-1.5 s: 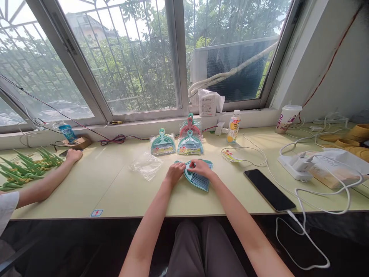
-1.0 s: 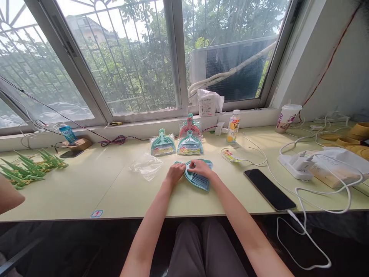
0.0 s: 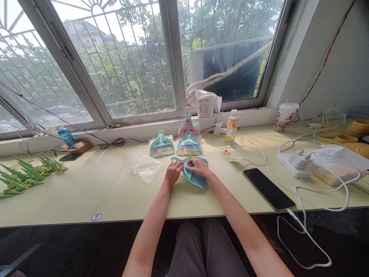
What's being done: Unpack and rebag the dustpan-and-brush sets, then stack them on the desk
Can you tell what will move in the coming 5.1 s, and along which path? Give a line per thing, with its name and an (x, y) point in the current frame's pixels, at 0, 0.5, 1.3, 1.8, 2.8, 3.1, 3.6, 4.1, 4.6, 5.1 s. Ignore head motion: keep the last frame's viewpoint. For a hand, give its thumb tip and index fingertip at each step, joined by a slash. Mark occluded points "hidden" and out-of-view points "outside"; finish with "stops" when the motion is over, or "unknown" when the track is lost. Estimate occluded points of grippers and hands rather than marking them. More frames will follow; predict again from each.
teal dustpan-and-brush set: (195, 174) (194, 170) (179, 158) stops
colorful label card: (228, 155) (228, 155) (226, 156) (218, 154) (201, 159) (200, 160) (199, 163) stops
left hand: (180, 167)/(185, 166) (180, 161)/(175, 150) (170, 157)/(171, 156) (171, 159)/(170, 156) stops
right hand: (187, 168)/(189, 166) (188, 163)/(190, 162) (218, 160)/(219, 154) (223, 160)/(220, 156) (206, 160)/(202, 160) (201, 163)/(200, 158) (199, 164)/(201, 160) (199, 165)/(199, 163) (198, 166)/(198, 161) (199, 161)/(196, 160)

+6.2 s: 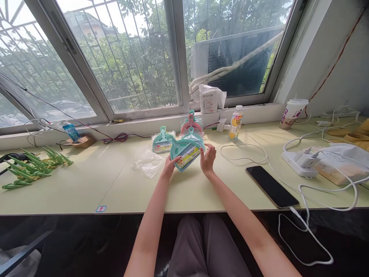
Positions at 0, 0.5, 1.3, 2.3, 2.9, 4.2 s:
teal dustpan-and-brush set: (187, 152) (187, 151) (189, 150) (184, 159) (188, 154) (191, 149)
colorful label card: (189, 158) (190, 156) (193, 154) (189, 161) (191, 157) (196, 153)
clear plastic bag: (148, 162) (148, 162) (150, 164) (150, 160) (166, 145) (164, 141)
left hand: (181, 157)/(180, 153) (178, 153)/(179, 152) (165, 162)/(162, 159) (160, 162)/(160, 153) (169, 161)/(176, 149) (164, 154)/(162, 147)
right hand: (201, 148)/(202, 145) (191, 156)/(193, 153) (195, 154)/(197, 152) (189, 160)/(191, 156) (190, 157)/(192, 154) (194, 152)/(196, 150)

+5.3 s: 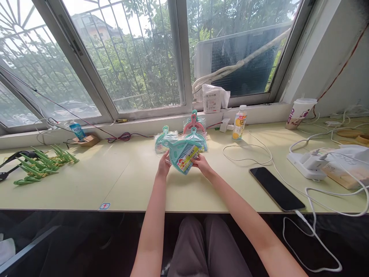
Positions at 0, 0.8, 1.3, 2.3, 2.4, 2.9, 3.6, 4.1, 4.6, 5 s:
teal dustpan-and-brush set: (184, 153) (188, 150) (190, 148) (190, 146) (191, 148) (193, 148) (193, 147) (189, 150) stops
colorful label card: (189, 158) (192, 155) (194, 154) (193, 152) (195, 153) (196, 153) (197, 151) (192, 156) stops
clear plastic bag: (168, 144) (178, 142) (186, 142) (188, 142) (190, 143) (191, 142) (193, 141) (190, 148) stops
left hand: (168, 152)/(172, 149) (177, 154)/(179, 152) (188, 159)/(184, 151) (191, 160)/(182, 148) (190, 161)/(181, 148) (182, 152)/(187, 149) (175, 152)/(169, 148) (184, 158)/(185, 159) (184, 160)/(187, 159) (185, 160)/(187, 151)
right hand: (190, 158)/(191, 155) (192, 156)/(195, 152) (194, 155)/(197, 149) (197, 151)/(195, 149) (195, 153)/(195, 150) (197, 153)/(198, 150) (197, 152)/(199, 150) (192, 156)/(194, 154) stops

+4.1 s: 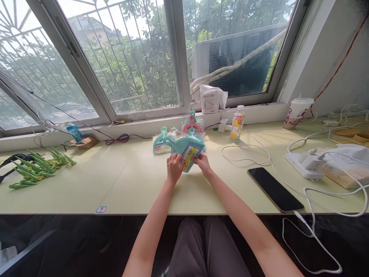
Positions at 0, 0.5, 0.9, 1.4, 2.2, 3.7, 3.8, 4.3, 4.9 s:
teal dustpan-and-brush set: (187, 152) (186, 152) (187, 153) (187, 153) (184, 157) (190, 147) (191, 148) (194, 145) (190, 150)
colorful label card: (190, 158) (189, 158) (190, 158) (191, 159) (189, 159) (193, 152) (193, 153) (197, 151) (193, 154)
left hand: (182, 159)/(182, 161) (182, 162)/(185, 160) (183, 161)/(185, 152) (185, 163)/(190, 154) (184, 162)/(189, 150) (189, 160)/(188, 152) (190, 161)/(188, 153) (195, 166)/(197, 159) (186, 159)/(185, 156)
right hand: (190, 158)/(192, 155) (190, 158)/(191, 156) (189, 158)/(192, 156) (190, 157)/(192, 155) (188, 160)/(189, 157) (194, 153)/(196, 152) (193, 154)/(196, 152) (197, 153)/(199, 151) (194, 155)/(194, 157)

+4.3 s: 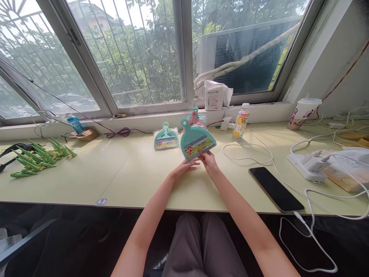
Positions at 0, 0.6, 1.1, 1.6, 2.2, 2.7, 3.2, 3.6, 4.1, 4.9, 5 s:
teal dustpan-and-brush set: (196, 142) (191, 147) (184, 150) (187, 151) (188, 152) (188, 144) (169, 143) (161, 142) (166, 137) stops
colorful label card: (198, 148) (194, 151) (186, 153) (188, 155) (188, 157) (189, 151) (172, 150) (163, 149) (168, 143) (168, 142) (166, 145)
clear plastic bag: (196, 143) (191, 150) (184, 150) (187, 151) (188, 152) (188, 145) (169, 144) (161, 143) (166, 138) stops
left hand: (196, 163)/(198, 156) (187, 156)/(187, 153) (177, 155)/(178, 152) (180, 159)/(181, 157) (179, 153)/(183, 155) (180, 153)/(180, 154) (163, 152)/(162, 151) (154, 151)/(153, 150) (158, 146)/(155, 147) (160, 144)/(153, 143) (160, 144)/(152, 142)
right hand: (198, 150)/(200, 148) (195, 151)/(196, 153) (198, 154)/(195, 146) (200, 149)/(200, 150) (199, 152)/(200, 150) (200, 149)/(202, 145) (194, 156)/(194, 149) (194, 159)/(190, 155) (192, 159)/(189, 158) (203, 148)/(209, 143) (201, 145)/(207, 141)

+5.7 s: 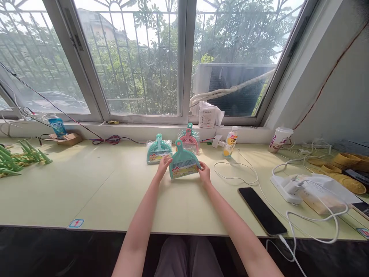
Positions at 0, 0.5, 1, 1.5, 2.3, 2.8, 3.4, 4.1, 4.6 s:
teal dustpan: (184, 162) (184, 162) (187, 163) (186, 168) (182, 174) (192, 165) (184, 166) (189, 171) (185, 172)
teal hand brush: (184, 162) (183, 163) (187, 164) (186, 168) (183, 174) (192, 166) (184, 168) (188, 174) (206, 171)
colorful label card: (185, 171) (184, 172) (190, 171) (190, 173) (189, 178) (196, 169) (200, 166) (228, 171) (228, 171)
clear plastic bag: (184, 163) (184, 164) (187, 164) (185, 168) (175, 170) (145, 176) stops
left hand: (172, 158)/(171, 155) (173, 162)/(174, 161) (176, 166)/(176, 164) (167, 160)/(170, 162) (171, 161)/(171, 162) (136, 164)/(129, 165) (173, 162)/(175, 160) (184, 166)/(186, 161) (174, 162)/(177, 165)
right hand: (196, 166)/(197, 161) (189, 176)/(185, 176) (194, 168)/(198, 167) (192, 169)/(195, 166) (191, 174)/(190, 168) (198, 166)/(201, 164) (204, 165)/(202, 167) (191, 169)/(191, 166) (210, 162)/(205, 165)

